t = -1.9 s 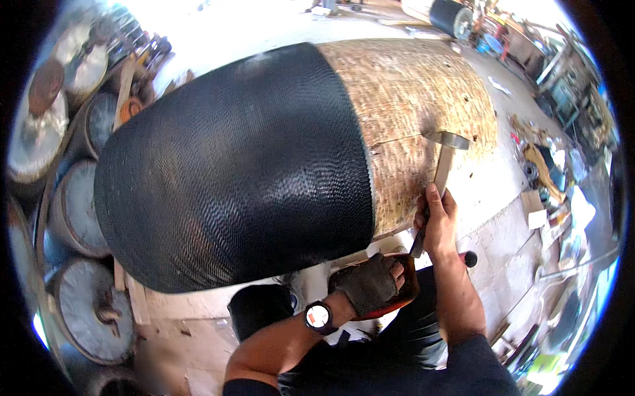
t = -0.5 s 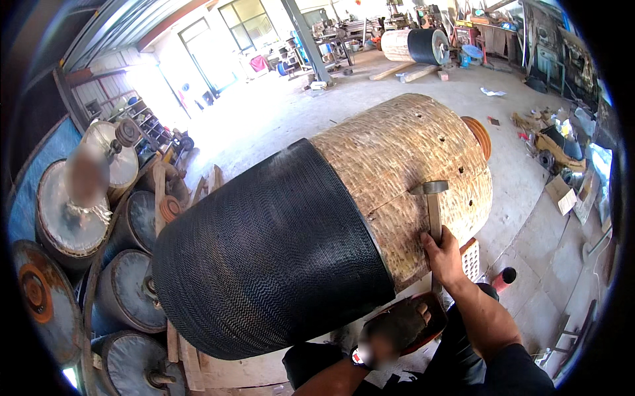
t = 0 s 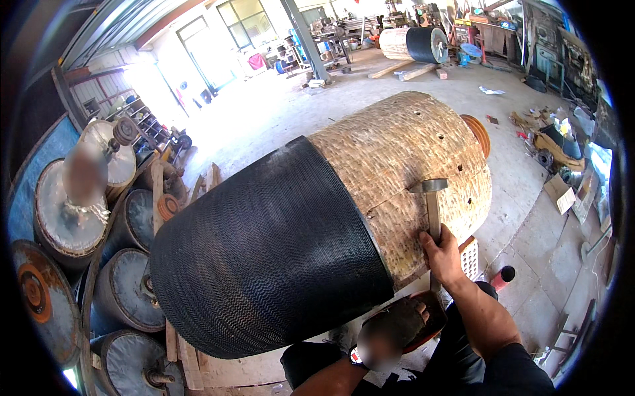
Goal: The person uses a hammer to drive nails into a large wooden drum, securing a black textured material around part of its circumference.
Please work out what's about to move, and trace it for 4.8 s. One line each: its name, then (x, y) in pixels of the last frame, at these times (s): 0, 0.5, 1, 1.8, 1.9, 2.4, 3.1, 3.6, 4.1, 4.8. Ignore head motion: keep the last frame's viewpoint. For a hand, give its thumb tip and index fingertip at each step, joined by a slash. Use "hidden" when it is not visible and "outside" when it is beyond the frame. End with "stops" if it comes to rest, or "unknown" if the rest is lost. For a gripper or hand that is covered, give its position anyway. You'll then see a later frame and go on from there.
left hand: (414, 325)/(424, 311) (417, 328)/(430, 308) (419, 324)/(432, 307) (413, 331)/(432, 311) (412, 332)/(433, 311) (411, 328)/(432, 311) (419, 329)/(433, 311) (418, 323)/(428, 311) (429, 320)/(435, 308) (431, 315)/(426, 312)

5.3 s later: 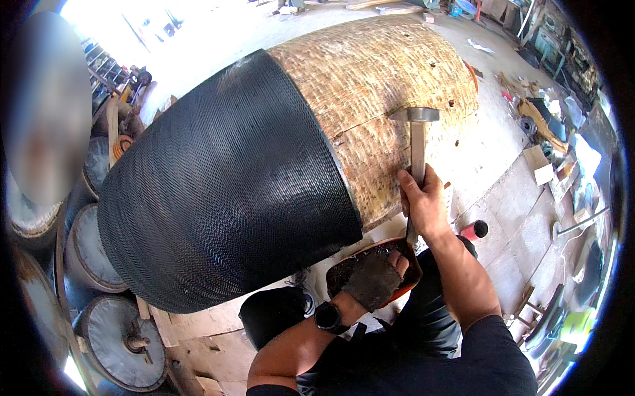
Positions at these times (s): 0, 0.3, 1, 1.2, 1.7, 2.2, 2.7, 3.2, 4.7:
steel hammer with wooden handle: (418, 137) (398, 143) (404, 167) (391, 171) (379, 183) (388, 189) (395, 182) (384, 182) (387, 186)
left hand: (399, 274)/(397, 266) (356, 235)/(358, 228) (323, 180)/(328, 166) (337, 185)/(343, 163) (339, 188)/(329, 145) (351, 181)/(320, 136) (350, 182)/(319, 135) (378, 275)/(373, 254) (299, 168)/(298, 144)
right hand: (402, 174)/(403, 180) (394, 178)/(401, 188) (406, 198)/(413, 181) (399, 204)/(404, 194) (391, 216)/(396, 204) (396, 216)/(402, 203) (401, 214)/(407, 205) (395, 212)/(401, 207) (392, 219)/(392, 216)

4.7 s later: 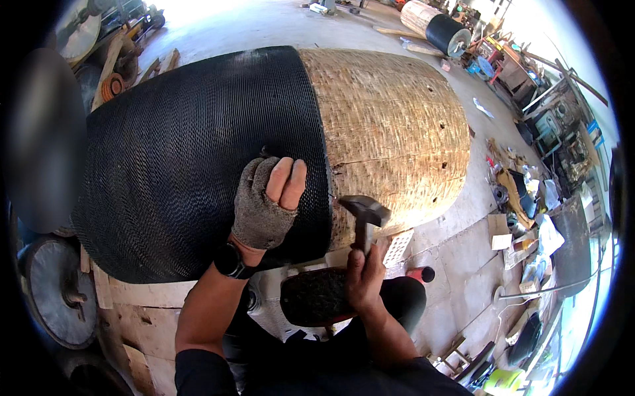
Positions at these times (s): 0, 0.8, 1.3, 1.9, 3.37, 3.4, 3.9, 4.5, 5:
steel hammer with wooden handle: (364, 221) (418, 280) (358, 217) (374, 224) (368, 234) (367, 234) (373, 238) (408, 271) (364, 232)
left hand: (292, 182)/(304, 162) (291, 175)/(305, 156) (288, 177)/(303, 158) (292, 169)/(303, 149) (328, 222)/(346, 199) (328, 222)/(346, 198) (348, 223)/(338, 185) (346, 311)/(343, 301) (348, 311)/(345, 303)
right hand: (360, 253)/(359, 249) (363, 265)/(360, 260) (357, 252)/(362, 252) (368, 251)/(372, 252) (367, 267)/(371, 260) (367, 267)/(371, 260) (368, 266)/(377, 262) (382, 278)/(381, 272) (367, 265)/(366, 266)

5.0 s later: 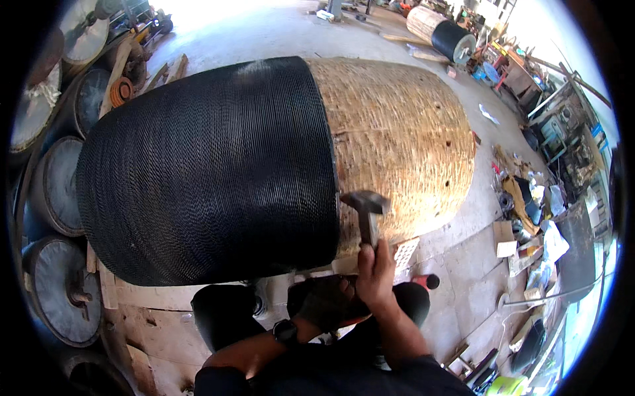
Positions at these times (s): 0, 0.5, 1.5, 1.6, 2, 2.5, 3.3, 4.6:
steel hammer with wooden handle: (367, 214) (436, 269) (414, 264) (375, 222) (386, 234) (375, 236) (370, 228) (386, 242)
left hand: (349, 303)/(345, 294) (318, 241)/(322, 228) (292, 182)/(301, 162) (289, 179)/(301, 160) (292, 163)/(304, 145) (332, 215)/(343, 202) (345, 226)/(347, 188) (348, 304)/(352, 291)
right hand: (370, 249)/(369, 251) (402, 274)/(391, 259) (384, 262)/(384, 252) (372, 249)/(378, 248) (381, 265)/(379, 269) (372, 269)/(376, 268) (372, 265)/(379, 259) (380, 274)/(378, 273)

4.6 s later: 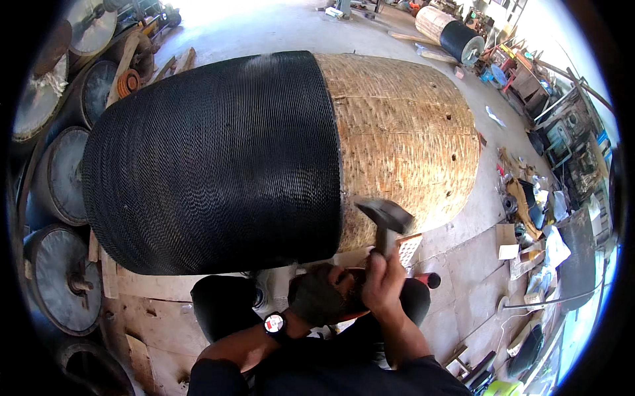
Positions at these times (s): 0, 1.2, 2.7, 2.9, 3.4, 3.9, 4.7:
steel hammer with wooden handle: (386, 225) (374, 214) (369, 238) (374, 239) (366, 233) (426, 286) (386, 239)
left hand: (346, 291)/(350, 277) (288, 178)/(302, 161) (344, 226)/(348, 193) (343, 225)/(344, 190) (344, 304)/(344, 289) (349, 307)/(347, 302) (316, 247)/(321, 230)
right hand: (379, 257)/(378, 257) (374, 245)/(378, 243) (366, 267)/(376, 263) (373, 270)/(379, 265) (371, 264)/(374, 257) (390, 284)/(388, 273) (380, 263)/(381, 262)

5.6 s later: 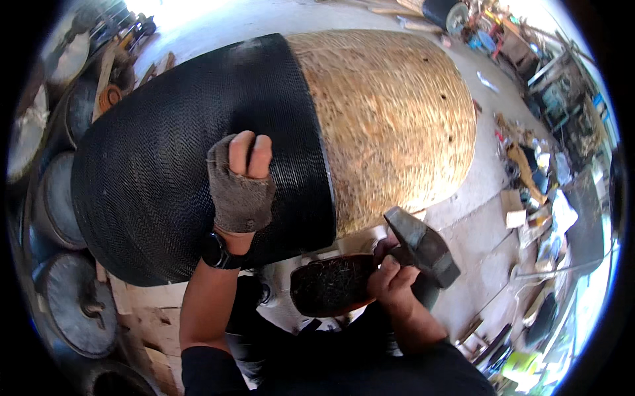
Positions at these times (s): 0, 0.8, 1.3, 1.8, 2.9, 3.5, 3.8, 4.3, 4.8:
steel hammer with wooden handle: (417, 249) (370, 219) (359, 219) (362, 215) (402, 245) (413, 255) (417, 256) (364, 215) (424, 264)
left hand: (260, 155)/(266, 137) (326, 214)/(329, 194) (333, 212)/(337, 178) (336, 213)/(323, 174) (359, 292)/(353, 285) (366, 295)/(352, 285) (354, 286)/(348, 272) (283, 202)/(293, 187) (283, 197)/(294, 178)
right hand: (383, 249)/(383, 236) (373, 253)/(377, 252) (366, 254)/(372, 251) (369, 251)/(377, 243) (374, 262)/(377, 254) (378, 262)/(376, 256) (383, 269)/(379, 264) (365, 250)/(372, 250) (380, 266)/(381, 261)

